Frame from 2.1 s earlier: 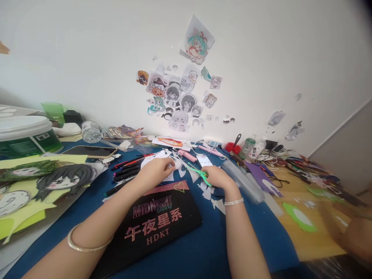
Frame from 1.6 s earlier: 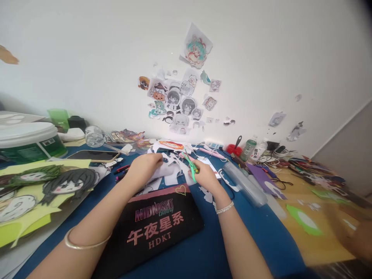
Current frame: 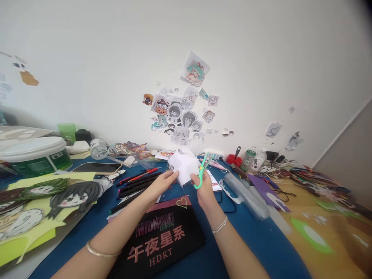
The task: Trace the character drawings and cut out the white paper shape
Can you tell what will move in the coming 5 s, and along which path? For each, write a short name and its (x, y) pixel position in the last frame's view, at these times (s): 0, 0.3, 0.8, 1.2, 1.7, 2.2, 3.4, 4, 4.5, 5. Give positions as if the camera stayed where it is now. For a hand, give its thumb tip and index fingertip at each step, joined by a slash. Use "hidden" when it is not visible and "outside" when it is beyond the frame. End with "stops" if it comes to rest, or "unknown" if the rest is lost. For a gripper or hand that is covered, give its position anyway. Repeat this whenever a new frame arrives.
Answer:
green scissors: (202, 170) (193, 175) (177, 189) (179, 190) (180, 186) (181, 184) (186, 181) stops
white paper sheet with cut-out holes: (184, 166) (174, 168) (153, 159) (163, 162) (164, 167) (168, 168) (176, 173) (178, 175) (178, 175) (175, 176)
left hand: (180, 171)/(182, 174) (175, 166)/(173, 165) (157, 156)/(154, 163) (165, 159)/(160, 166) (169, 162)/(157, 172) (172, 164)/(163, 172) (182, 171)/(176, 177) (183, 171)/(178, 181) (183, 172)/(176, 181) (182, 172)/(169, 181)
right hand: (191, 173)/(193, 165) (182, 180)/(184, 172) (170, 202)/(172, 195) (172, 205)/(171, 199) (170, 197)/(173, 192) (171, 194)/(174, 189) (176, 189)/(175, 175) (177, 186)/(176, 176) (177, 189)/(177, 186) (178, 190)/(177, 189)

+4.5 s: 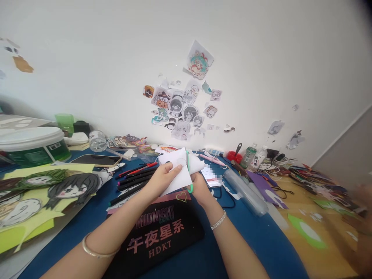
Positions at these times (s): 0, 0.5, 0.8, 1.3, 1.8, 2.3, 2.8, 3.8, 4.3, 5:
green scissors: (189, 174) (188, 173) (187, 175) (187, 175) (185, 177) (186, 180) (185, 182) (185, 176) (186, 174) (183, 176)
white paper sheet with cut-out holes: (179, 169) (177, 169) (175, 170) (172, 171) (170, 174) (168, 176) (166, 179) (171, 169) (174, 160) (168, 158)
left hand: (183, 166)/(176, 176) (183, 167)/(169, 175) (179, 169)/(167, 175) (177, 165)/(166, 174) (178, 169)/(165, 176) (178, 172)/(167, 179) (176, 175)/(165, 181) (170, 158)/(164, 163) (184, 170)/(180, 188) (175, 164)/(169, 180)
right hand: (177, 183)/(177, 180) (178, 184)/(177, 184) (180, 185)/(177, 179) (180, 186)/(178, 183) (179, 188)/(180, 187) (179, 191)/(179, 188) (179, 194)/(179, 190) (178, 184)/(182, 183) (177, 183)/(182, 181) (173, 186)/(176, 184)

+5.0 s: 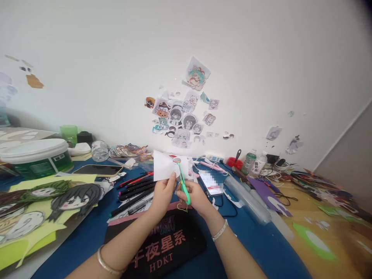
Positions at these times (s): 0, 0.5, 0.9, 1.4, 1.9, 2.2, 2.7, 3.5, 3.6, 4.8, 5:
white paper sheet with cut-out holes: (169, 167) (172, 169) (172, 169) (173, 169) (173, 169) (173, 169) (173, 164) (177, 171) (176, 172) (180, 168) (181, 170)
left hand: (176, 173)/(171, 189) (181, 175)/(182, 176) (181, 174)/(181, 173) (181, 174)/(182, 175) (182, 174)/(178, 183) (181, 175)/(177, 184) (179, 173)/(177, 182) (183, 181)/(176, 193) (183, 181)/(176, 193) (183, 174)/(180, 189) (184, 176)/(177, 190)
right hand: (174, 195)/(177, 192) (176, 192)/(177, 187) (176, 192)/(177, 185) (179, 192)/(182, 191) (181, 193)/(182, 191) (181, 194)/(183, 192) (180, 198)/(179, 194) (185, 198)/(181, 197) (184, 198)/(180, 195) stops

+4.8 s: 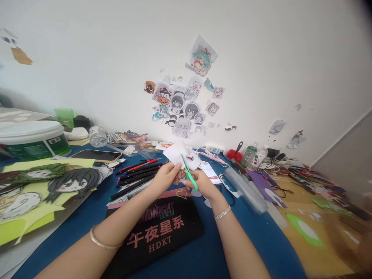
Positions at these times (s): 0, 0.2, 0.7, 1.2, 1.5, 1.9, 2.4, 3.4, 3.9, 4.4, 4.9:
white paper sheet with cut-out holes: (181, 155) (182, 157) (182, 157) (182, 161) (183, 161) (175, 176) stops
small white paper piece: hidden hidden hidden hidden hidden (172, 147) (170, 148) (185, 158) (186, 158) (190, 156) (191, 158)
left hand: (184, 163)/(179, 177) (184, 164)/(176, 178) (182, 165)/(173, 179) (181, 169)/(172, 178) (179, 163)/(172, 176) (171, 159)/(167, 167) (169, 156)/(170, 150) (180, 167)/(181, 154) (180, 166)/(180, 152) (182, 165)/(180, 176) (183, 165)/(179, 177)

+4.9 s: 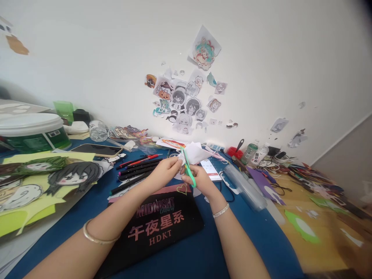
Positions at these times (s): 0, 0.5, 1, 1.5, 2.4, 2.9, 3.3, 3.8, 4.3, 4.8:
green scissors: (189, 169) (188, 170) (188, 170) (187, 171) (186, 172) (186, 172) (185, 172) (195, 166) (203, 175) (202, 161)
small white paper piece: (192, 154) (190, 155) (190, 157) (189, 158) (185, 163) (184, 164) (177, 167) hidden hidden hidden
left hand: (184, 161)/(180, 172) (184, 161)/(180, 173) (184, 160)/(177, 170) (182, 162)/(176, 171) (181, 164)/(171, 172) (181, 167)/(173, 176) (180, 169)/(170, 176) (187, 176)/(175, 181) (174, 177)/(179, 164) (165, 155)/(167, 153)
right hand: (180, 178)/(182, 175) (180, 181)/(183, 178) (180, 180)/(183, 178) (180, 181)/(181, 178) (179, 184)/(181, 181) (179, 183)/(180, 180) (179, 183)/(180, 181) (187, 172)/(187, 165) (211, 183)/(207, 182) (200, 167)/(200, 162)

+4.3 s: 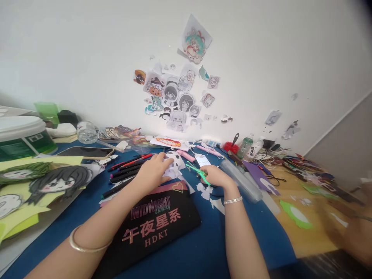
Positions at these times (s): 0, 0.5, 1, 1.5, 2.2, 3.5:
green scissors: (199, 172) (197, 158) (195, 157) (188, 160) (178, 175) (175, 179)
white paper sheet with cut-out holes: (174, 165) (170, 165) (168, 160) (169, 154) (182, 162) (133, 149)
left hand: (169, 176)/(174, 162) (158, 154)/(161, 152) (158, 152)/(158, 142) (160, 148)/(164, 132) (169, 160)/(173, 149) (123, 133)/(123, 133)
right hand: (207, 179)/(203, 179) (195, 165)/(196, 159) (185, 159)/(186, 156) (180, 165)/(180, 154) (186, 161)/(178, 163) (172, 191)/(174, 169)

